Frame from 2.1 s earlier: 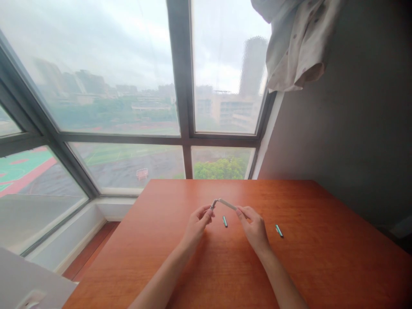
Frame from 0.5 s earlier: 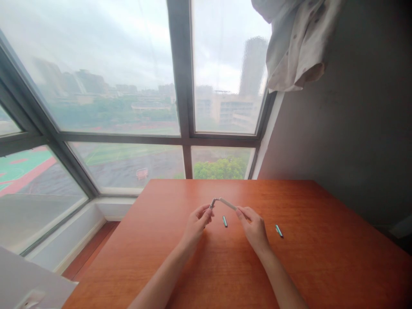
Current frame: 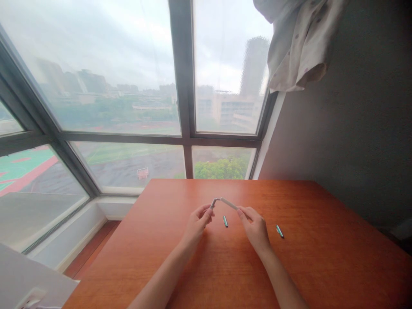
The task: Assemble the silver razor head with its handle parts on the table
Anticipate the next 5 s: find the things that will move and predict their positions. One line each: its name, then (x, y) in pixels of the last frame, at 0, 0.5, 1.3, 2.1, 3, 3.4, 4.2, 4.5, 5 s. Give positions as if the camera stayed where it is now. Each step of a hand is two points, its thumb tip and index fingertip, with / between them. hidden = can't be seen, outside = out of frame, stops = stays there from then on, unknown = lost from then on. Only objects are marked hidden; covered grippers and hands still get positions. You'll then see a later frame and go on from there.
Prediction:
right hand: (240, 211)/(235, 209) (240, 211)/(235, 210) (239, 211)/(235, 210) (239, 211)/(235, 210) (240, 211)/(235, 209) (236, 213)/(230, 212) stops

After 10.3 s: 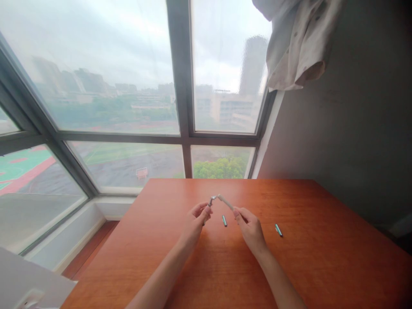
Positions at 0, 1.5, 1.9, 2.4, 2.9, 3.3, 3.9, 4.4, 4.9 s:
right hand: (236, 212)/(230, 212) (234, 213)/(229, 216) (232, 214)/(228, 216) (234, 212)/(229, 216) (232, 215)/(228, 219) (231, 216)/(226, 220) (233, 214)/(228, 216) (233, 213)/(228, 214) (233, 214)/(228, 212)

